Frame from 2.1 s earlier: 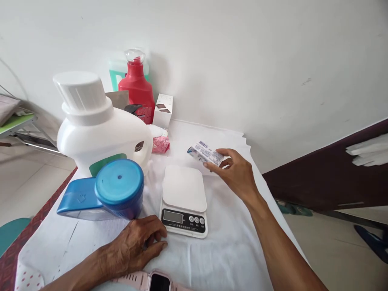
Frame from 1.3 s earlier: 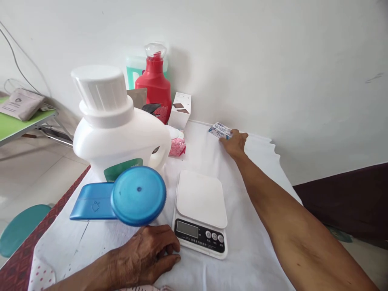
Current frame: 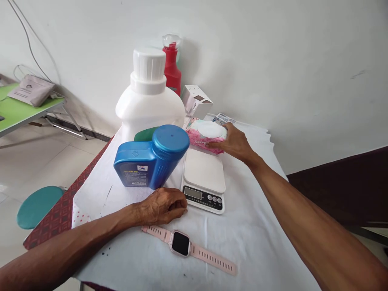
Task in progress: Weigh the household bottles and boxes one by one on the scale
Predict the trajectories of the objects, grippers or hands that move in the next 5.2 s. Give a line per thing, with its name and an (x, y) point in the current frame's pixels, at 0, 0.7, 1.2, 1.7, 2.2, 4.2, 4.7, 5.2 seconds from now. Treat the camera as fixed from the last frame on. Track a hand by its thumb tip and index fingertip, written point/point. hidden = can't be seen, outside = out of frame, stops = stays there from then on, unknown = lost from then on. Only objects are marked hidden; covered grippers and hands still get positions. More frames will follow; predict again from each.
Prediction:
pink wet wipes pack: (207, 136) (216, 165) (215, 164) (215, 164) (215, 164) hidden (258, 125) (258, 125)
right hand: (203, 145)/(216, 130) (218, 175)/(233, 161) (253, 165)/(243, 174) (242, 173)/(239, 177) (238, 173)/(239, 176) unknown

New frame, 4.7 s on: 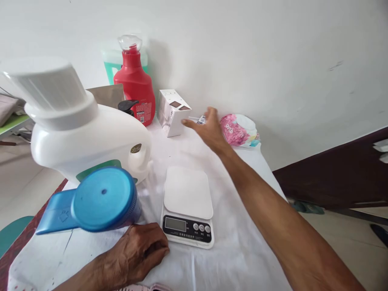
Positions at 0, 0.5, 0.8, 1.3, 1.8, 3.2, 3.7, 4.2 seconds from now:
white box with brown squares: (174, 112) (177, 120) (199, 143) (205, 181) (206, 174) (206, 177) (201, 128) (198, 119)
right hand: (182, 123)/(206, 107) (179, 124)/(193, 119) (208, 158)/(218, 142) (226, 218)/(235, 179) (222, 204)/(220, 214) (212, 199)/(227, 179) (196, 134)/(215, 129) (190, 128)/(217, 121)

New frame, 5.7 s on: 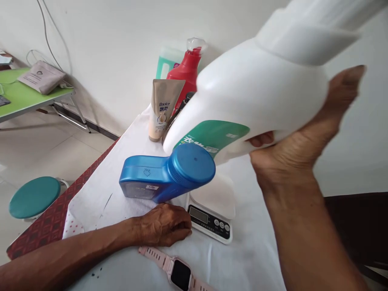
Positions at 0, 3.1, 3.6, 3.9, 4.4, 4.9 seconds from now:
large white detergent jug: (258, 93) (318, 163) (318, 163) (318, 163) (307, 163) outside
right hand: outside/(291, 104) (292, 249)/(278, 238) (253, 242)/(246, 238) (345, 236)/(309, 209) (376, 190)/(334, 198) outside

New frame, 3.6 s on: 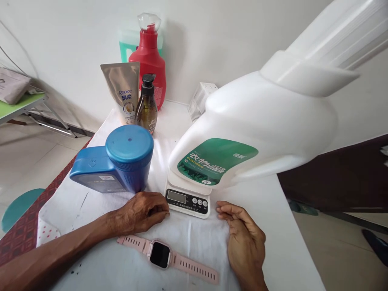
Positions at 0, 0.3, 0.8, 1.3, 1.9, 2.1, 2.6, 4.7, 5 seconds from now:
large white detergent jug: (258, 125) (258, 125) (246, 128) (351, 99) (285, 118) (276, 108) (267, 104) (276, 92) (276, 92)
blue plastic bottle: (116, 162) (116, 162) (116, 162) (116, 162) (116, 162) (116, 162) (116, 162) (241, 159) (238, 156)
right hand: (227, 213)/(222, 210) (286, 189)/(263, 171) (296, 140)/(276, 156) outside/(380, 149) (324, 107)/(313, 137) (304, 97)/(299, 121) (292, 99)/(294, 110) (330, 173)/(267, 158) (256, 175)/(231, 181)

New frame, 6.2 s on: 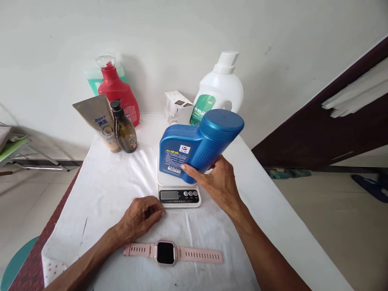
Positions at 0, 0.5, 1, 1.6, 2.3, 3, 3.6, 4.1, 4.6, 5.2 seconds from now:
blue plastic bottle: (195, 148) (229, 132) (211, 122) (210, 117) stops
dark olive pump bottle: (124, 129) (124, 129) (124, 129) (124, 129) (124, 129) (129, 127) (179, 149) stops
left hand: (161, 211)/(161, 216) (161, 213)/(161, 217) (162, 212)/(163, 216) (163, 209)/(162, 212) (130, 123)/(107, 101) (134, 112)/(122, 108) (196, 135)/(187, 126) (175, 145)/(168, 131) (148, 163)/(149, 169) (148, 163)/(150, 169)
right hand: (182, 166)/(195, 153) (205, 145)/(217, 139) (199, 132)/(214, 126) (203, 147)/(209, 150) (212, 142)/(208, 151) (180, 231)/(191, 234) (180, 231)/(190, 234) (178, 232)/(188, 234) (169, 224)/(181, 230) (171, 230)/(182, 233)

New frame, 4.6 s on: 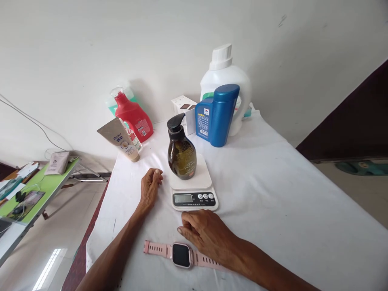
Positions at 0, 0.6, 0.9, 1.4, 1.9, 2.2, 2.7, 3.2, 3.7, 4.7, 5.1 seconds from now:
dark olive pump bottle: (181, 152) (181, 152) (181, 152) (182, 150) (189, 123) stops
beige Rejoice conditioner tube: (120, 139) (120, 139) (120, 139) (120, 139) (120, 139) (120, 139) (120, 139) (119, 141) (174, 141) (185, 141) (185, 141)
left hand: (159, 169)/(162, 175) (159, 169)/(163, 175) (154, 167)/(160, 163) (192, 159)/(182, 153) (197, 130)/(187, 126) (198, 128)/(187, 125) (140, 133)/(110, 123) (132, 145)/(127, 147) (192, 154)/(185, 154) (162, 164)/(162, 167) (163, 166)/(162, 166)
right hand: (183, 227)/(194, 234) (185, 233)/(196, 237) (186, 234)/(197, 237) (186, 235)/(196, 238) (187, 232)/(197, 236) (188, 228)/(198, 234) (185, 225)/(195, 234) (184, 224)/(194, 233) (187, 232)/(195, 237) stops

